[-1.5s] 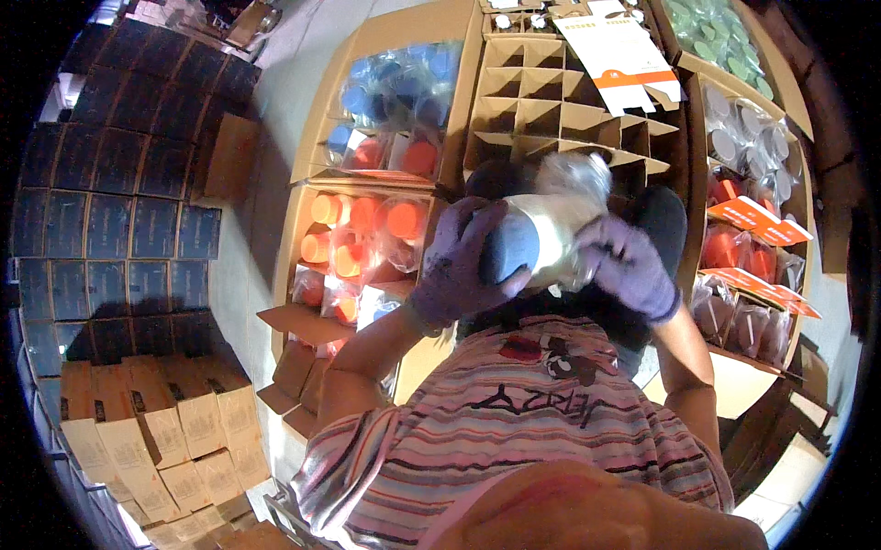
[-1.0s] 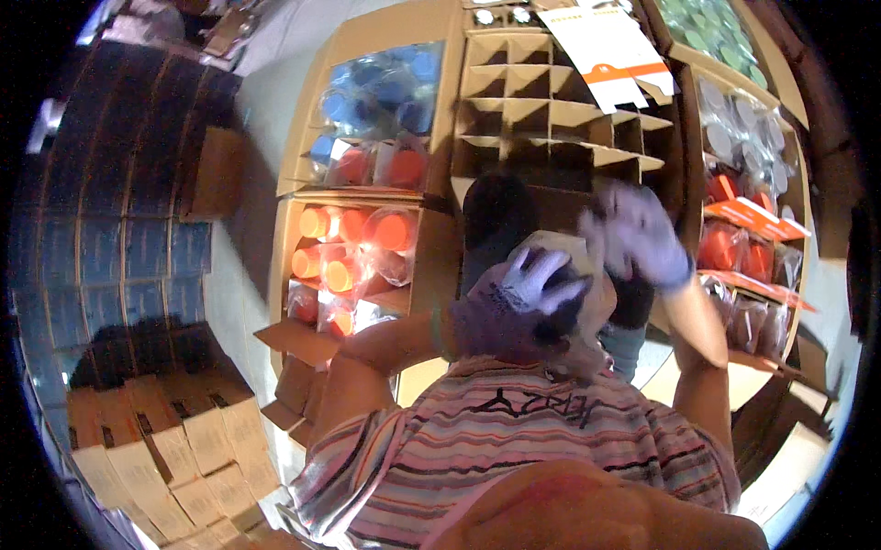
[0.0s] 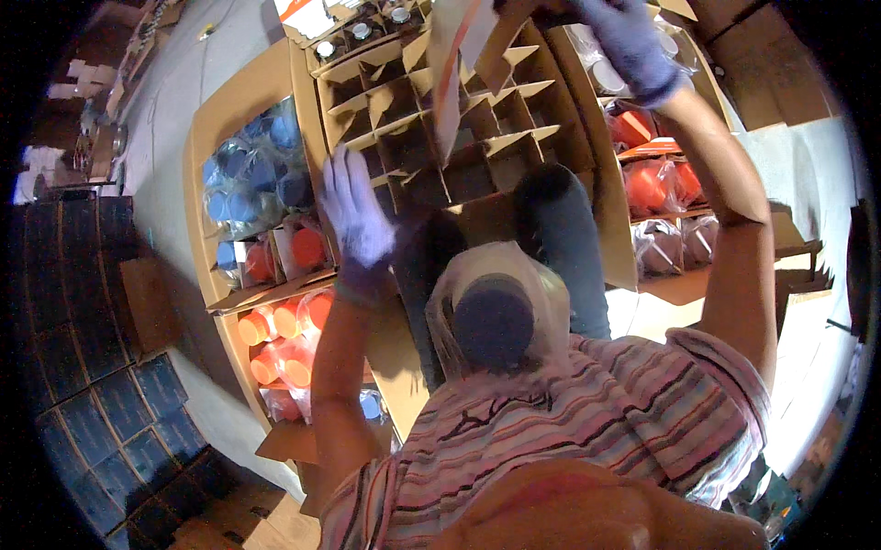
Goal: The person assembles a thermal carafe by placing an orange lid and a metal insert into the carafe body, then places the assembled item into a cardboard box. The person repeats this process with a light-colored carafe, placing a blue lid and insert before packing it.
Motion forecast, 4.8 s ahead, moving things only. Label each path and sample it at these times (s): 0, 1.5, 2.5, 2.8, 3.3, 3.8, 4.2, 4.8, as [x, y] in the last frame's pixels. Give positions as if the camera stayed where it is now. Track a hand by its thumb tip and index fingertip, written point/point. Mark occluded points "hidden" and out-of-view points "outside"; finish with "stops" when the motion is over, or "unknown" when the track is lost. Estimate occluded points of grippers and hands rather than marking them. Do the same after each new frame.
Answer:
white and orange product box: [468, 62] [426, 167] [431, 127] [420, 137] [428, 123] [415, 145] [427, 158] [415, 102]
left hand: [420, 198]/[353, 149] [388, 136]/[315, 93] [436, 151]/[428, 107] [428, 104]/[365, 47] [395, 101]/[382, 95] [364, 122]/[364, 109] [365, 141]/[357, 118] [351, 119]/[307, 86]
right hand: outside [497, 54]/[510, 53] [485, 64]/[486, 69] [455, 77]/[464, 60] [451, 135]/[424, 130] [438, 138]/[419, 97] [455, 153]/[466, 78] [484, 93]/[487, 17]

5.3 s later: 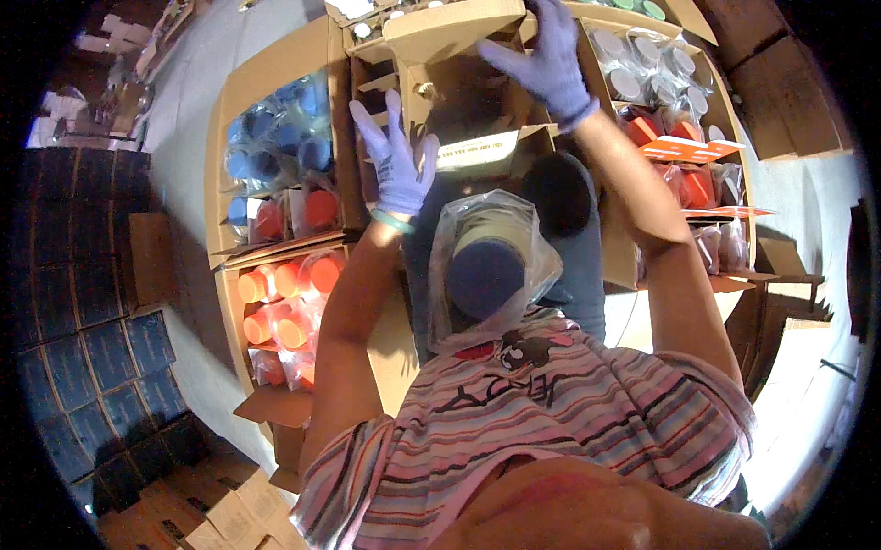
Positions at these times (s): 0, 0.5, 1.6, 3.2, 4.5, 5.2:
bagged light-colored carafe with blue lid: [490, 265] [490, 265] [596, 130] hidden [293, 373] [271, 321]
white and orange product box: [465, 94] [457, 97] [460, 108] [454, 131] [303, 357] [286, 330]
left hand: [428, 137]/[387, 97] [442, 153]/[441, 121] [501, 133]/[511, 109] [459, 64]/[444, 60] [323, 367]/[276, 356] [299, 291]/[289, 290]
right hand: [489, 34]/outside [521, 23]/[488, 34] [701, 89]/[681, 62] [553, 127]/[577, 87] [349, 305]/[342, 301] [346, 269]/[338, 269]

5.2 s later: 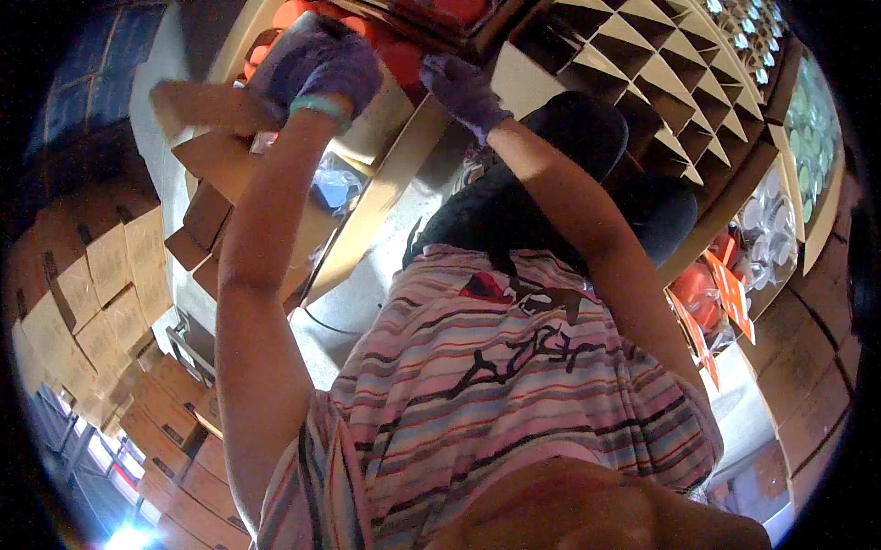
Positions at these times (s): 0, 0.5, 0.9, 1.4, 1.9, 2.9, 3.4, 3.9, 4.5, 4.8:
bagged light-colored carafe with blue lid: [300, 71] [291, 103] [332, 106] [342, 132] [346, 113] [357, 125] stops
white and orange product box: [324, 99] [306, 118] [315, 121] [329, 147] [336, 125] [348, 140] stops
large cardboard carton with dividers: [654, 89] [654, 89] [654, 89] [654, 89] [654, 89] [682, 146] hidden outside outside outside
left hand: [369, 63]/[354, 53] [338, 113]/[340, 94] [383, 103]/[374, 82] [406, 117]/[392, 102] [397, 107]/[380, 93] [678, 110]/[686, 58] unknown
right hand: [431, 79]/[421, 71] [466, 58]/[469, 45] [477, 49]/[479, 43] [484, 60]/[481, 51] [516, 52]/[509, 44] [535, 192]/[535, 174] [824, 142]/[792, 53] outside unknown

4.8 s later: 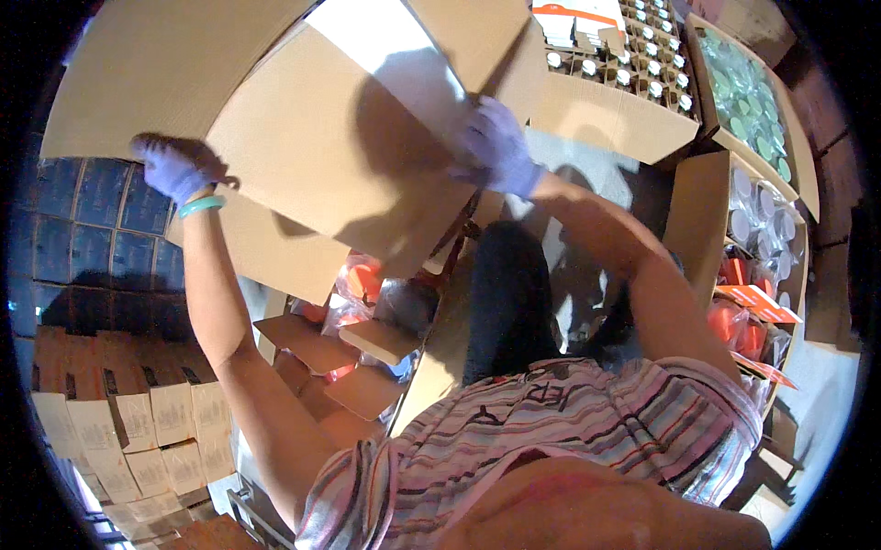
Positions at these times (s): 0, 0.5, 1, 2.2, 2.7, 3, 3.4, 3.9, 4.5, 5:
large cardboard carton with dividers: [330, 137] [372, 127] [392, 150] [410, 212] [407, 276] [386, 257] [403, 227] [429, 128] [378, 134] [386, 196]
white foam sheet: [385, 62] [385, 62] [385, 62] [385, 62] [379, 164] [363, 152] [493, 104] [798, 256] hidden [791, 365]
left hand: [183, 142]/[172, 147] [158, 75]/[127, 102] [434, 4]/outside [397, 190]/[391, 159] [334, 371]/[325, 385] [315, 382]/[299, 392] [242, 351]/[165, 362] [322, 133]/[247, 132] [222, 216]/[178, 210] [227, 330]/[184, 289]
right hand: [458, 171]/[455, 140] [456, 231]/[460, 202] [480, 175]/[484, 151] [486, 123]/[472, 143] [522, 28]/[542, 5] [529, 8]/outside [746, 73]/[720, 26] unknown

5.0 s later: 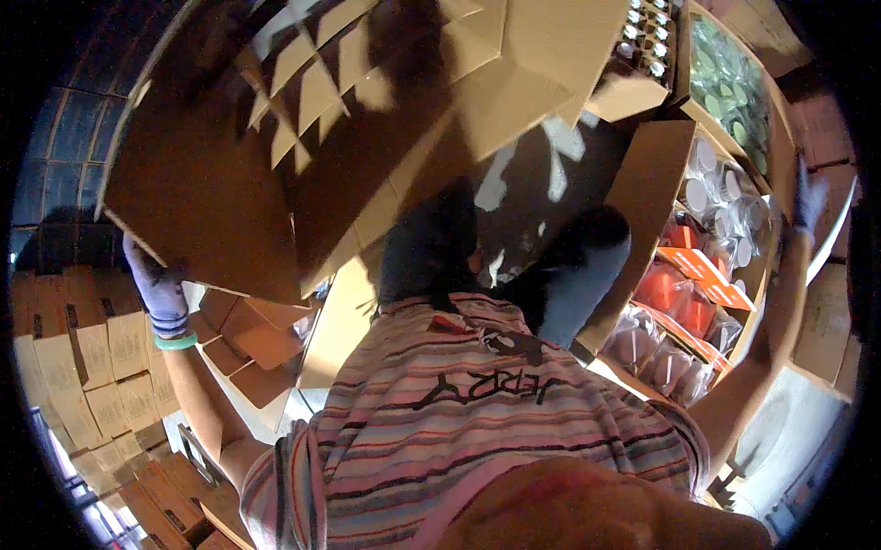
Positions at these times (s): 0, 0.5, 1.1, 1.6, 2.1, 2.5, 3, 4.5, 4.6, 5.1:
large cardboard carton with dividers: [344, 124] [447, 122] [515, 143] [735, 378] [694, 467] [673, 498] hidden hidden hidden hidden
left hand: [175, 263]/[134, 222] [361, 206]/[369, 159] [313, 128]/[311, 116] [571, 103]/[585, 82] [642, 466]/[653, 460] [557, 160]/[563, 139] [392, 217]/[374, 186] [408, 237]/[394, 206] [407, 234]/[392, 202] [411, 227]/[393, 190]
right hand: [801, 148]/[815, 152] [677, 173]/[648, 150] [639, 207]/[653, 185] [735, 451]/[745, 443] unknown

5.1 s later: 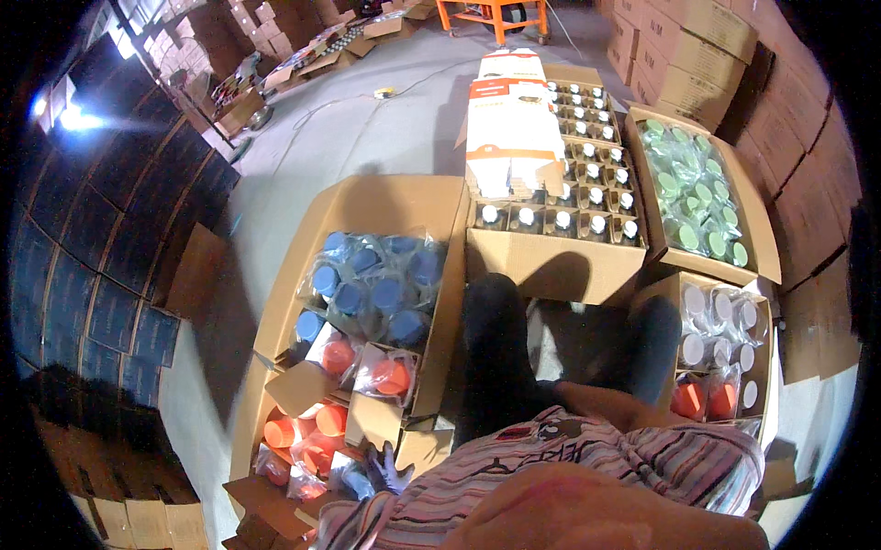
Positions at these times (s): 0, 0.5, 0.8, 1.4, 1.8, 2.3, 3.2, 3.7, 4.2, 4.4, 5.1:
left hand: [413, 468]/[388, 444] [407, 465]/[386, 444] [400, 452]/[382, 431] [400, 429]/[379, 407] [402, 360]/[397, 327] [482, 336]/[469, 273] [489, 307]/[462, 241] [353, 393]/[321, 384] [362, 429]/[335, 429] [356, 410]/[331, 405] [267, 446]/[267, 446]
right hand: [537, 394]/[533, 392] [530, 396]/[525, 393] [527, 394]/[521, 391] [529, 389]/[523, 384] [677, 276]/[674, 235] [753, 396]/[777, 367] [726, 350]/[746, 310] [618, 319]/[615, 303] [546, 342]/[524, 315] [546, 345]/[521, 323] [546, 353]/[530, 333]

